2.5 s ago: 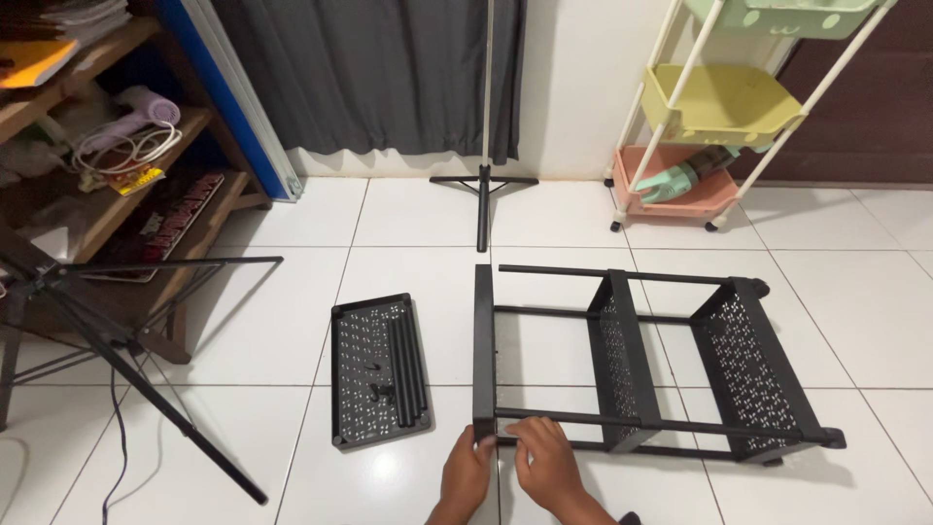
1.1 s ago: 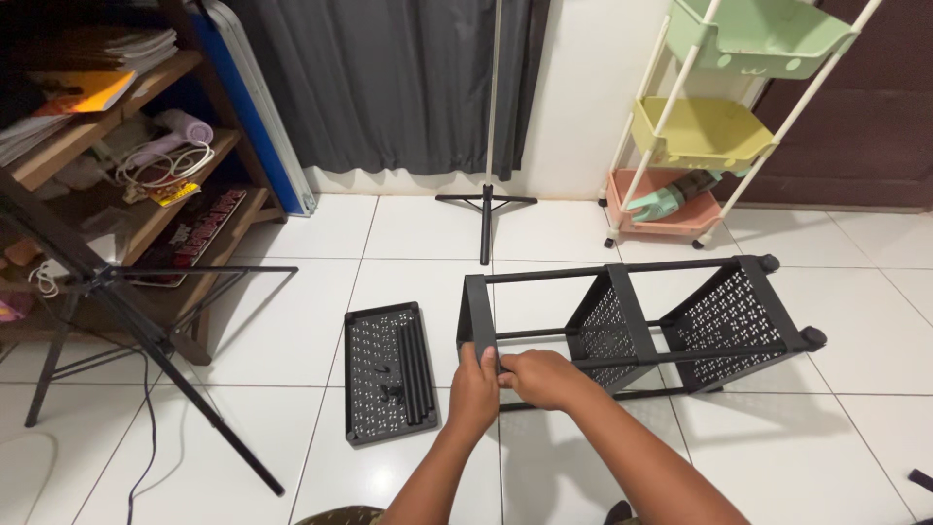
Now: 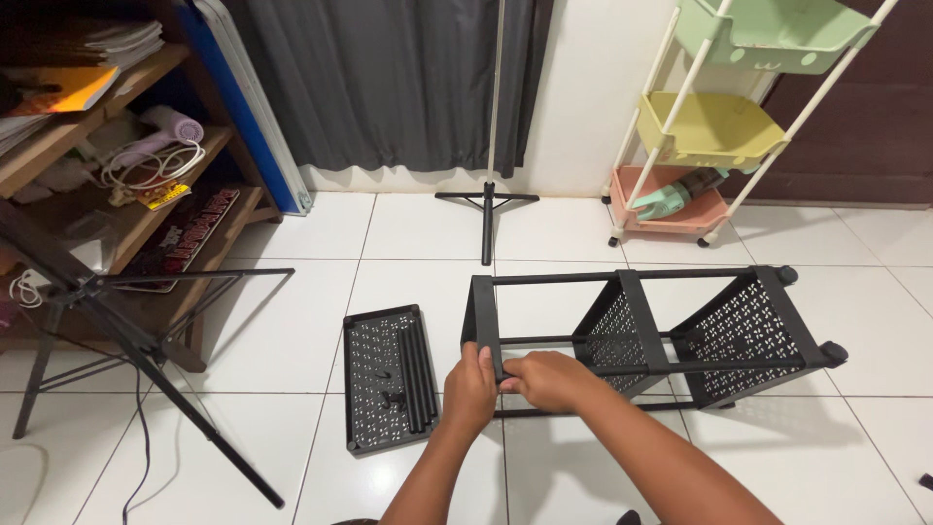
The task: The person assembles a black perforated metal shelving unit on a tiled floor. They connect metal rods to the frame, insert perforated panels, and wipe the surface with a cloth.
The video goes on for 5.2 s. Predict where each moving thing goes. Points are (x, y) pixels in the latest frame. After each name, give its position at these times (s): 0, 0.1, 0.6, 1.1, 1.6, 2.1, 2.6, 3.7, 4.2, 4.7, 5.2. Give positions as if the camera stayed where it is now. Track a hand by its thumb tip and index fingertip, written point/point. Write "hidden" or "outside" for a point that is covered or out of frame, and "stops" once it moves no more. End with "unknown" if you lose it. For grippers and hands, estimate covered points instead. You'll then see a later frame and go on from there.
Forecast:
black wheeled shelving unit: (682, 338) (679, 338) (669, 334) (673, 335) (682, 340) (685, 340) (675, 335) (675, 345) (696, 329) (705, 331) (714, 342)
black perforated tray: (481, 334) (480, 334) (473, 351) (480, 342) (424, 352) (399, 332) (383, 371) stops
black metal rod: (554, 411) (553, 415) (549, 423) (549, 423) (553, 424) (549, 419) (539, 415) (527, 423) (576, 409) stops
black metal rod: (531, 340) (530, 342) (525, 350) (530, 351) (529, 352) (528, 348) (520, 345) (521, 351) (535, 342) (545, 349) (549, 346)
left hand: (485, 349)/(481, 361) (485, 348)/(481, 360) (466, 339)/(463, 351) (475, 339)/(475, 352) (419, 332)/(414, 346) (383, 401)/(381, 389) (337, 437)/(342, 427) (481, 408)/(468, 359) (587, 367)/(568, 364) (602, 377)/(563, 383) (596, 373)/(573, 364)
right hand: (502, 387)/(519, 384) (502, 385)/(520, 381) (509, 381)/(521, 374) (505, 381)/(516, 372) (506, 377)/(519, 370) (506, 372)/(521, 366) (507, 371)/(521, 367) (525, 381)/(519, 350) (627, 365)/(633, 328) (642, 352)/(660, 335) (644, 362)/(671, 337)

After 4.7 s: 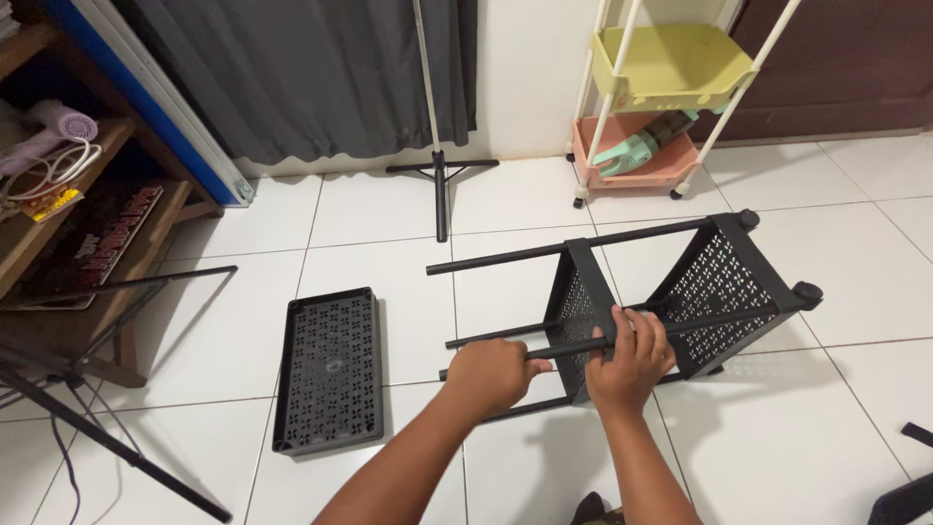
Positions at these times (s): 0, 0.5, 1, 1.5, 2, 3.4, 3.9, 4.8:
black metal rod: (525, 357) (515, 362) (523, 353) (520, 351) (509, 365) (347, 358) stops
black metal rod: (525, 410) (523, 410) (515, 408) (515, 408) (510, 410) (500, 399) (508, 413) (508, 419)
left hand: (550, 365)/(511, 375) (541, 363)/(516, 355) (537, 354)/(515, 359) (531, 359)/(517, 347) (533, 366)/(523, 356) (499, 270)/(490, 234) (490, 267)/(476, 268) (480, 275)/(475, 270)

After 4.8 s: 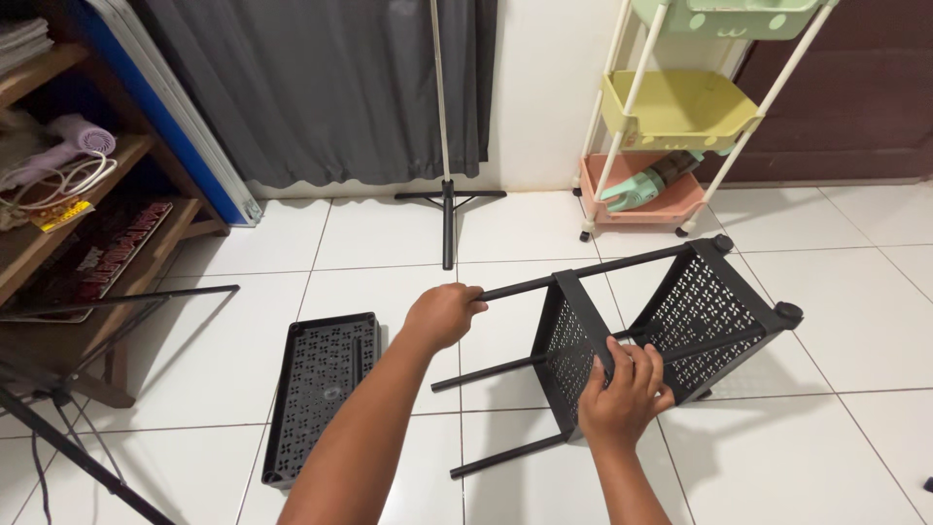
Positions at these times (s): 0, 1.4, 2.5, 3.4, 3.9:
black wheeled shelving unit: (650, 332) (643, 333) (641, 330) (641, 329) (646, 302)
black metal rod: (488, 296) (483, 304) (445, 322) (356, 405) (356, 405)
black metal rod: (507, 455) (508, 463) (510, 466) (524, 462) (507, 421)
black metal rod: (483, 373) (478, 381) (477, 385) (476, 386) (473, 346)
left hand: (483, 304)/(478, 300) (482, 307)/(472, 311) (434, 332)/(428, 341) (497, 491)/(487, 472) (481, 437)/(479, 436)
right hand: (597, 364)/(611, 343) (597, 365)/(610, 343) (574, 372)/(582, 336) (579, 373)/(580, 345) (571, 374)/(621, 331)

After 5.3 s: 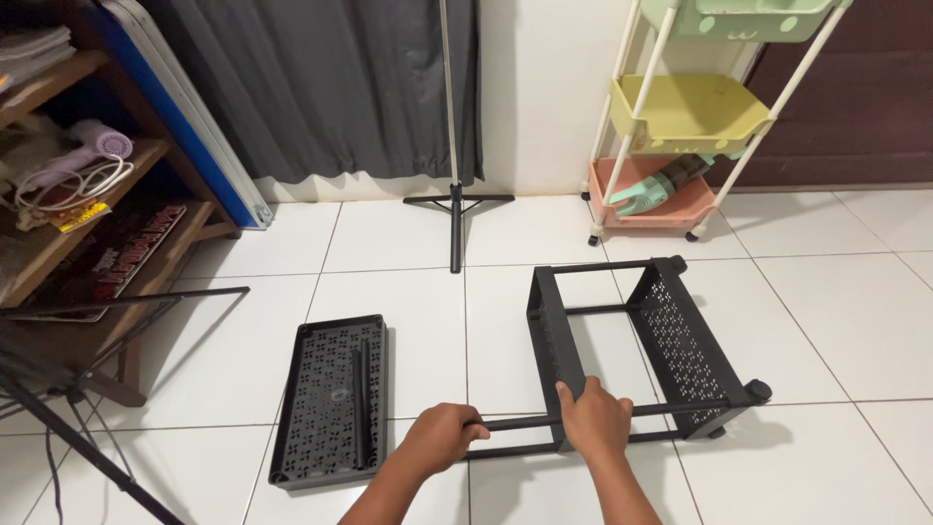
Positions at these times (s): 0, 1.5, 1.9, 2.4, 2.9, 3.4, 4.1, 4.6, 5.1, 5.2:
black wheeled shelving unit: (630, 354) (632, 352) (636, 350) (643, 358) (641, 341) (650, 328) (642, 323) (601, 335) (557, 331) (541, 327)
black metal rod: (496, 424) (463, 422) (351, 408) stops
black metal rod: (500, 452) (502, 453) (502, 453) (502, 453) (495, 423) (508, 413) (346, 392) (333, 416) stops
left hand: (490, 434)/(475, 438) (444, 419)/(438, 440) (360, 434)/(339, 431) (429, 443)/(425, 414) (476, 428)/(466, 425) (500, 420)/(482, 421) (343, 415)/(334, 418) (487, 454)/(466, 411) (511, 423)/(504, 402) (504, 425)/(499, 403)
right hand: (562, 387)/(580, 401) (567, 390)/(586, 401) (572, 388)/(594, 400) (574, 391)/(594, 403) (584, 372)/(643, 341) (592, 388)/(645, 368) (577, 389)/(604, 375) (516, 406)/(544, 385) (512, 407)/(514, 385) (513, 407)/(508, 391)

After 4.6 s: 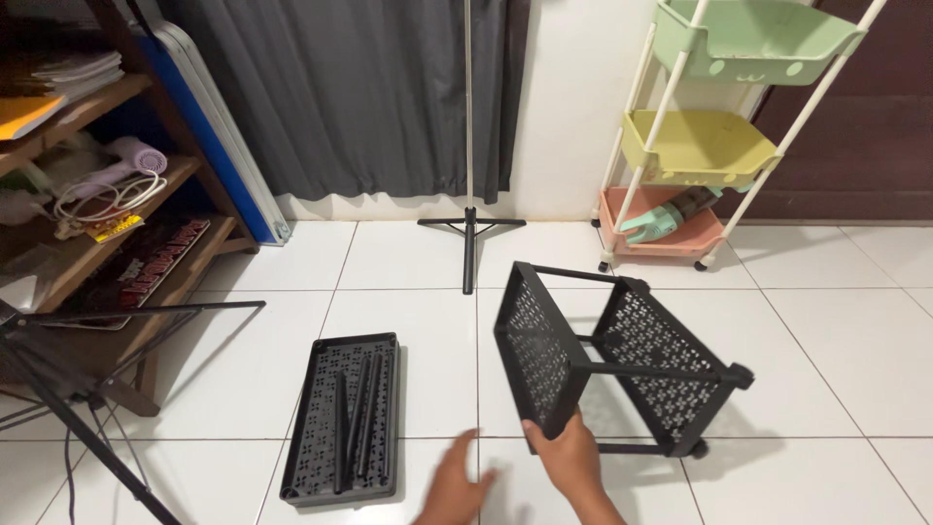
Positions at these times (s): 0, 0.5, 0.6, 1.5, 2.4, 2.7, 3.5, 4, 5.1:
black wheeled shelving unit: (612, 357) (570, 351) (554, 346) (503, 355) stops
left hand: (495, 471)/(475, 427) (522, 440)/(516, 419) (515, 441)/(511, 420) (468, 417)/(454, 375) (490, 417)/(496, 386) (488, 416)/(495, 384) (483, 431)/(494, 385) (482, 433)/(491, 385) (484, 421)/(489, 386)
right hand: (526, 424)/(554, 405) (524, 424)/(526, 403) (525, 425)/(519, 409) (561, 428)/(574, 427) (580, 444)/(594, 390) (679, 492)/(721, 465) (671, 438)/(728, 417) (500, 365)/(509, 314) (512, 380)/(519, 362)

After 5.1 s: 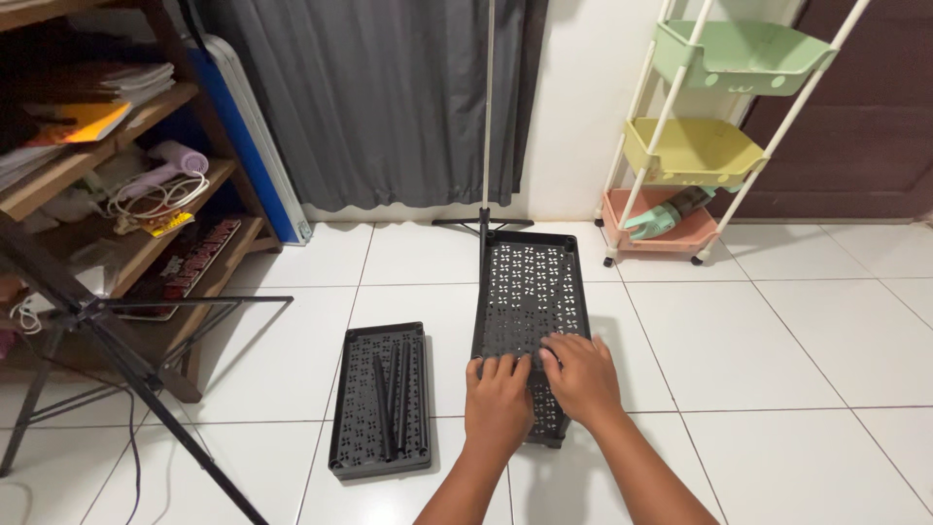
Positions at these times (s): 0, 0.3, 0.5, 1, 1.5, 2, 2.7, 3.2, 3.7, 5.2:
pale green cloth: hidden hidden hidden outside (544, 425) (520, 449) (539, 458) (543, 457) (637, 424) (531, 381)
left hand: (522, 389)/(526, 358) (516, 383)/(519, 354) (522, 385)/(521, 359) (553, 411)/(526, 352) (547, 430)/(541, 408) (522, 442)/(526, 427) (511, 424)/(538, 406) (541, 424)/(550, 434) (563, 396)/(553, 362) (538, 433)/(529, 410)
right hand: (544, 355)/(547, 340) (704, 473)/(716, 433) outside/(811, 521) outside/(840, 516) (563, 435)/(543, 418) (547, 464)/(532, 444) (564, 448)/(551, 434) (541, 476)/(537, 451) (663, 429)/(657, 401) (523, 406)/(495, 389)

